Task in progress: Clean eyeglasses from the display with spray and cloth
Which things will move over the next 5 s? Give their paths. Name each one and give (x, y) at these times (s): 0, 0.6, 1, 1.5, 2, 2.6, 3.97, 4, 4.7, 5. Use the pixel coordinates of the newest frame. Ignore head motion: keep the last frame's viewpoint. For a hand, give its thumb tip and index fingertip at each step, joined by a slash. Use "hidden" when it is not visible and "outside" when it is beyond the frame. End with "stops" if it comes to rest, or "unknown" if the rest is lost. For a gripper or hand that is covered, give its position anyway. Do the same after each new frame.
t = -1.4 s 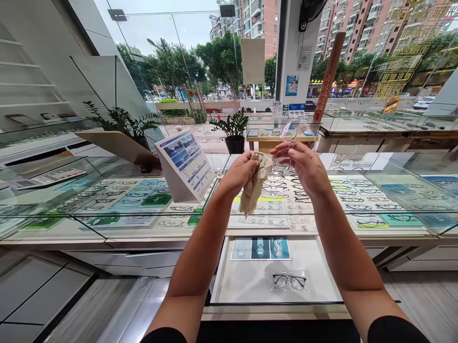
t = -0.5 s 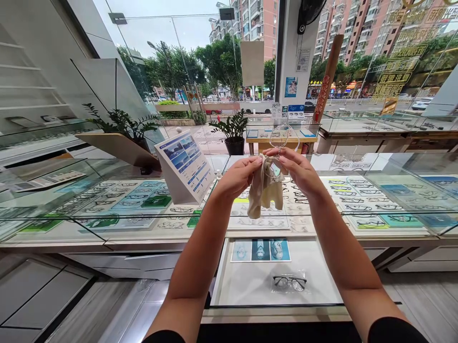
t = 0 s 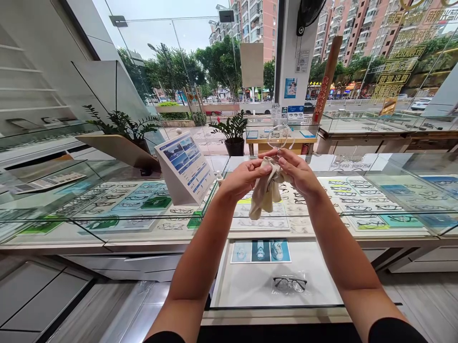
left hand: (274, 168)/(275, 170) (279, 173)/(278, 168) (280, 175)/(276, 171) (282, 169)/(277, 168) (278, 156)/(275, 162) (283, 172)/(280, 163) (283, 158)/(282, 159) (282, 157)/(282, 159) (290, 162)/(284, 160) (284, 159)/(288, 159)
right hand: (278, 159)/(266, 155) (279, 157)/(268, 155) (277, 159)/(269, 156) (275, 154)/(261, 152) (274, 155)/(259, 154) (278, 152)/(272, 156) (278, 154)/(276, 160) stops

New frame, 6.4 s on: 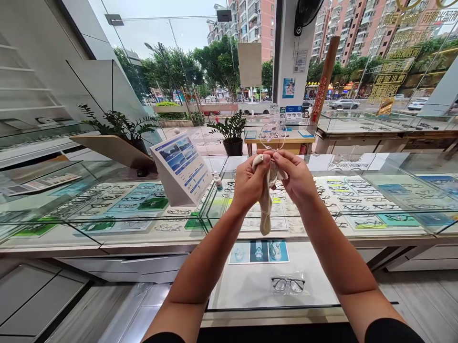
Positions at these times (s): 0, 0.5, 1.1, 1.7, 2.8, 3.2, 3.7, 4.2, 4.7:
clear-framed eyeglasses: (273, 152) (271, 161) (260, 165) (261, 163) (263, 168) (257, 159) (261, 160) (260, 164) (260, 164)
beige cleaning cloth: (266, 191) (254, 184) (254, 179) (254, 179) (259, 184) (250, 175) (234, 163) (241, 167) (240, 169)
left hand: (274, 154)/(276, 158) (251, 146)/(257, 159) (252, 149)/(257, 160) (271, 168)/(262, 163) (259, 151)/(259, 167) (240, 140)/(245, 153) (263, 171)/(250, 140) (268, 182)/(261, 147) (266, 179)/(263, 150)
right hand: (272, 153)/(267, 158) (279, 152)/(275, 157) (262, 171)/(260, 176) (264, 175)/(263, 177) (264, 176)/(264, 179) (277, 162)/(277, 169) (278, 162)/(280, 171) (277, 169)/(278, 178) (276, 169)/(278, 179)

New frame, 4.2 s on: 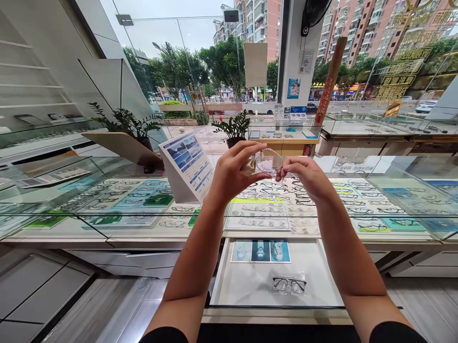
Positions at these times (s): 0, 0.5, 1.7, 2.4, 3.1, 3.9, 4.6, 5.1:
clear-framed eyeglasses: (266, 163) (266, 163) (267, 142) stops
beige cleaning cloth: (247, 166) (247, 167) (229, 155) (232, 157) stops
left hand: (273, 181)/(268, 146) (272, 177)/(269, 149) (257, 158)/(235, 131) (260, 157)/(240, 133) (262, 161)/(239, 132) stops
right hand: (283, 168)/(284, 177) (282, 168)/(283, 178) (282, 157)/(293, 136) (285, 153)/(293, 138) stops

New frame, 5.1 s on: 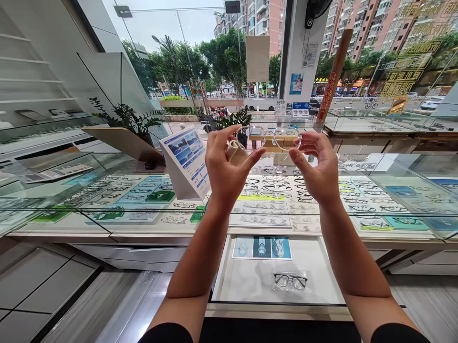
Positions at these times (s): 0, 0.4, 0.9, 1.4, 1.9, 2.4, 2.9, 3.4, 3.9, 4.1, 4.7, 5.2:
left hand: (268, 154)/(243, 128) (268, 155)/(244, 128) (267, 154)/(246, 129) (266, 151)/(248, 129) (267, 152)/(242, 125) (268, 155)/(241, 127) (263, 155)/(237, 130) (257, 153)/(236, 131) (265, 159)/(238, 131) (266, 159)/(239, 130) (266, 154)/(243, 130) (266, 154)/(244, 129)
right hand: (289, 150)/(298, 137) (289, 150)/(298, 137) (290, 151)/(302, 132) (290, 151)/(304, 131) (289, 153)/(301, 129) (290, 151)/(298, 130) (306, 142)/(302, 133) (301, 145)/(300, 139) (309, 139)/(303, 136) stops

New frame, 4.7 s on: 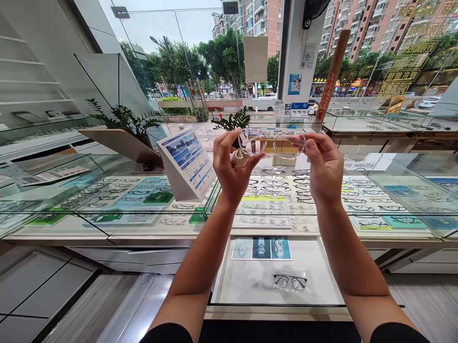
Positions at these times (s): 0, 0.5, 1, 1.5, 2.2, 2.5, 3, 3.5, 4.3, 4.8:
clear-framed eyeglasses: (272, 143) (273, 142) (274, 142) (274, 141) (276, 145) (276, 145) (271, 155) (271, 160) (271, 144) (266, 139)
beige cleaning cloth: (240, 157) (241, 157) (242, 158) (242, 160) (244, 159) (245, 159) (242, 159) (248, 162) (257, 173) (249, 182)
left hand: (264, 156)/(241, 132) (265, 155)/(242, 131) (268, 156)/(244, 129) (266, 156)/(244, 129) (274, 156)/(250, 136) (274, 156)/(251, 137) (269, 166)/(256, 136) (273, 175)/(265, 144) (285, 154)/(275, 161) (275, 143)/(265, 149)
right hand: (307, 142)/(301, 137) (308, 141)/(301, 139) (308, 140)/(302, 139) (308, 141)/(302, 139) (305, 138)/(301, 139) (303, 138)/(299, 140) (285, 155)/(283, 155) (278, 161)/(278, 164) (277, 150)/(275, 156) (268, 153)/(264, 148)

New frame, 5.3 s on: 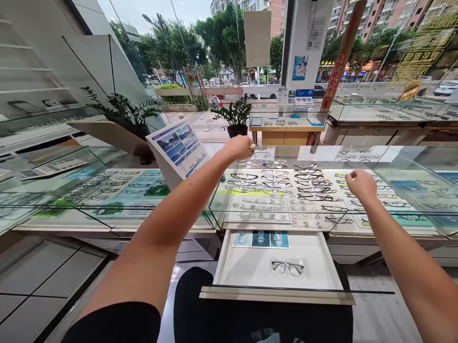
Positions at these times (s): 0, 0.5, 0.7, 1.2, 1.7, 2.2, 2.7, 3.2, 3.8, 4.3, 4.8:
clear-framed eyeglasses: (258, 143) hidden hidden hidden hidden hidden hidden (270, 165) (272, 197) (270, 196) (269, 195)
beige cleaning cloth: (252, 148) hidden hidden hidden hidden hidden hidden (253, 196) (258, 210) (258, 204) (258, 202)
left hand: (248, 157)/(252, 155) (246, 169)/(246, 165) (247, 170)/(246, 167) (244, 172)/(244, 170) (244, 169)/(244, 165) (251, 164)/(246, 161) (253, 156)/(252, 156) (266, 168)/(262, 173) (274, 198)/(268, 202) (268, 198)/(267, 201) (265, 196)/(265, 200)
right hand: (347, 176)/(351, 179) (353, 185)/(359, 186) (353, 186)/(355, 187) (355, 185)/(356, 187) (355, 185)/(357, 186) (354, 184)/(356, 186) (354, 185)/(355, 186) (325, 169)/(324, 169) (276, 198)/(277, 202) (275, 199)/(276, 204) (283, 192)/(282, 193)

